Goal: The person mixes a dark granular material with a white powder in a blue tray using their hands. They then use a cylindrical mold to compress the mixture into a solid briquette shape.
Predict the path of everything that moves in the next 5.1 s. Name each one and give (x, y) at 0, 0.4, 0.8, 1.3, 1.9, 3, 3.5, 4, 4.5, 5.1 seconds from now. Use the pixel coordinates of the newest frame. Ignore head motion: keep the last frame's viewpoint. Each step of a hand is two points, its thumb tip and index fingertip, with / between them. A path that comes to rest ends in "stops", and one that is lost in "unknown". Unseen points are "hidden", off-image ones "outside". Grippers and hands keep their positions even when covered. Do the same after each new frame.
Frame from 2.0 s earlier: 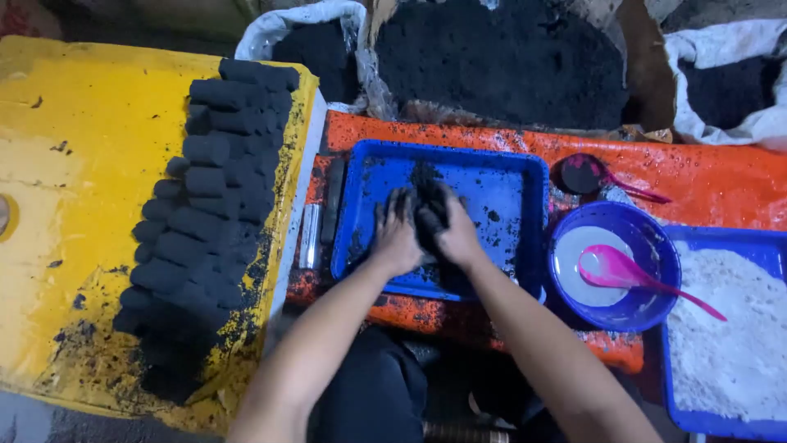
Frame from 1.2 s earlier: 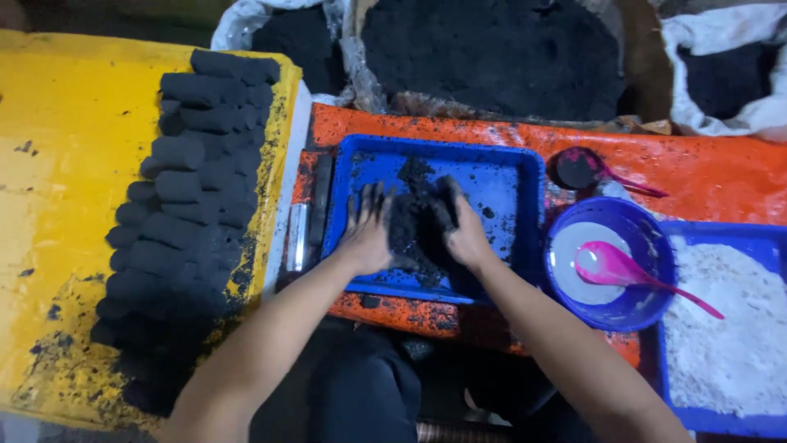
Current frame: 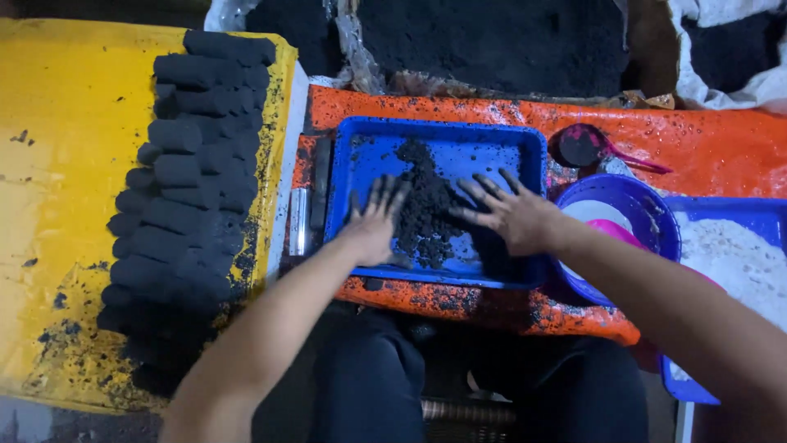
black charcoal mixture: (425, 207) (421, 208) (417, 195) (427, 186) (435, 189) (439, 198) (439, 198) (439, 198) (439, 198) (419, 197)
left hand: (399, 264)/(403, 202) (409, 234)/(407, 179) (410, 201)/(415, 179) (449, 221)/(426, 162) (430, 224)/(424, 165) (425, 229)/(422, 173) (420, 211)/(422, 163) (417, 212)/(424, 154) (446, 215)/(419, 140) (418, 251)/(373, 167)
right hand: (499, 242)/(453, 209) (421, 232)/(410, 176) (429, 206)/(414, 174) (442, 205)/(432, 165) (432, 178)/(434, 174) (397, 37)/(388, 44) (426, 21)/(419, 16) (454, 4)/outside (436, 6)/(429, 3) (421, 176)/(422, 173)

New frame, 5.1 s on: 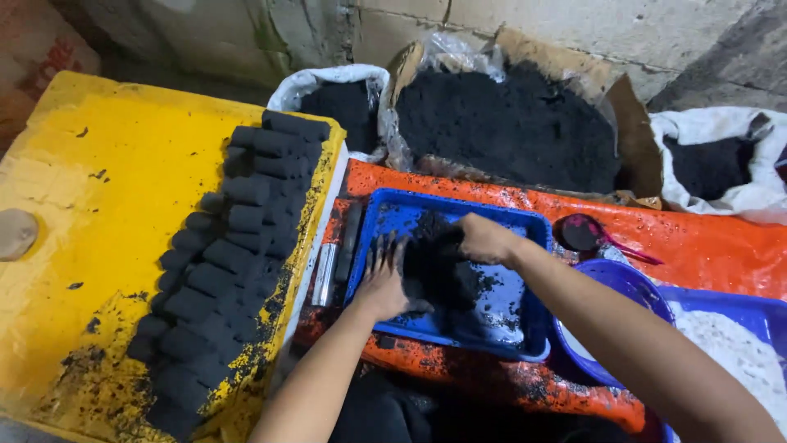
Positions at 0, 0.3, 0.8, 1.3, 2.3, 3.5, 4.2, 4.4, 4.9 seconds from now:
left hand: (439, 312)/(404, 235) (438, 306)/(408, 238) (416, 307)/(402, 251) (419, 315)/(411, 251) (426, 274)/(437, 250) (440, 294)/(438, 239) (426, 277)/(431, 251) (427, 287)/(438, 255) (421, 287)/(429, 254)
right hand: (444, 246)/(444, 243) (460, 265)/(453, 263) (456, 271)/(450, 263) (470, 280)/(453, 260) (462, 272)/(449, 246) (458, 278)/(449, 246) (440, 272)/(441, 247) (437, 300)/(443, 260) (449, 281)/(442, 250)

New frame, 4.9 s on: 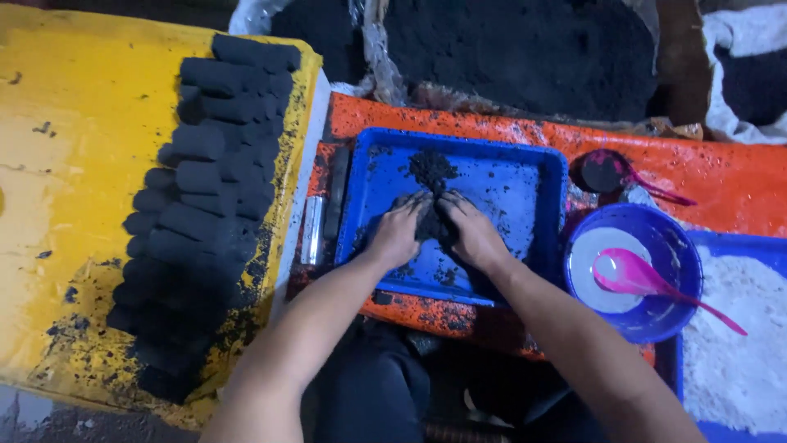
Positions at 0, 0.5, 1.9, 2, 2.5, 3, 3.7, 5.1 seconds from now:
black charcoal mixture: (433, 217) (431, 226) (435, 209) (437, 211) (437, 212) (433, 226) (442, 198) (435, 209)
left hand: (415, 240)/(423, 204) (420, 254)/(411, 186) (440, 247)/(423, 187) (433, 241)/(425, 189) (437, 231)/(434, 193) (420, 247)/(435, 202) (414, 197)/(425, 179) (421, 226)/(425, 198)
right hand: (446, 233)/(437, 199) (444, 236)/(449, 188) (430, 212)/(440, 185) (431, 212)/(436, 190) (438, 221)/(436, 202) (451, 253)/(437, 206) (460, 215)/(461, 175) (455, 239)/(444, 201)

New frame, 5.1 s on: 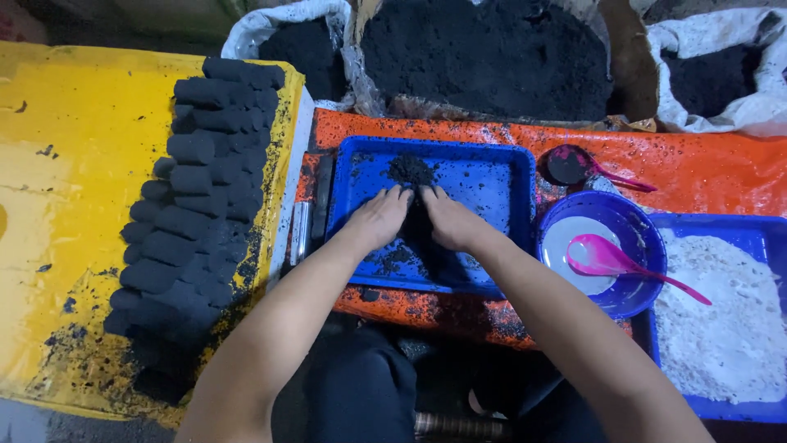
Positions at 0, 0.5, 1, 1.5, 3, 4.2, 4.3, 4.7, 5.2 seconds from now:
left hand: (403, 219)/(406, 194) (399, 212)/(403, 209) (413, 227)/(417, 195) (441, 230)/(416, 184) (423, 227)/(419, 193) (422, 253)/(396, 189) (437, 250)/(402, 184) (417, 222)/(416, 191) (413, 241)/(407, 189)
right hand: (435, 231)/(424, 196) (438, 236)/(430, 206) (434, 239)/(416, 196) (404, 168)/(396, 154) (431, 223)/(418, 188) (428, 212)/(443, 169) (424, 201)/(438, 167) (424, 208)/(427, 190) (437, 235)/(434, 195)

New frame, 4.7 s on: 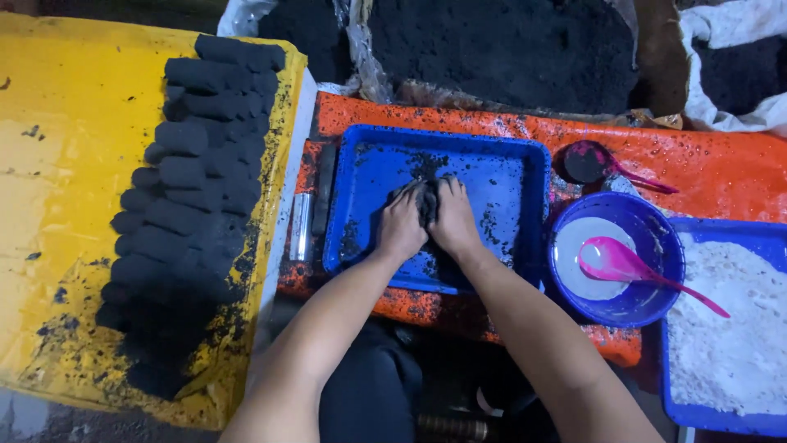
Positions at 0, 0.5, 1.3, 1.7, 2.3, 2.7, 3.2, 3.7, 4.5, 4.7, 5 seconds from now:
left hand: (421, 219)/(421, 186) (417, 241)/(413, 186) (416, 221)/(418, 189) (422, 224)/(422, 179) (422, 230)/(412, 182) (414, 224)/(416, 189) (415, 243)/(401, 180) (420, 237)/(412, 181) (411, 192)/(422, 183) (404, 195)/(402, 202) (414, 211)/(412, 179)
right hand: (429, 205)/(433, 186) (442, 233)/(440, 191) (424, 222)/(419, 192) (433, 220)/(423, 191) (412, 205)/(424, 176) (429, 231)/(429, 190) (435, 226)/(423, 185) (422, 206)/(425, 186) (439, 199)/(449, 194) (441, 224)/(445, 204) (426, 214)/(441, 200)

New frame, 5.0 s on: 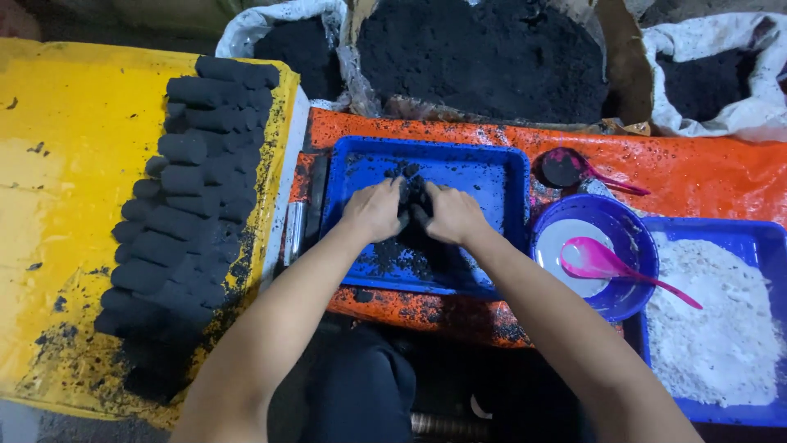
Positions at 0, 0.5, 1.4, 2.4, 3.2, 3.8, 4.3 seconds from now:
left hand: (403, 213)/(400, 183) (386, 179)/(391, 195) (386, 175)/(395, 188) (389, 213)/(390, 208) (392, 203)/(404, 192) (420, 229)/(386, 174) (403, 188)/(388, 157)
right hand: (414, 215)/(428, 202) (425, 183)/(425, 188) (433, 181)/(421, 187) (430, 218)/(429, 210) (429, 212)/(417, 184) (450, 189)/(465, 171) (447, 168)/(447, 157)

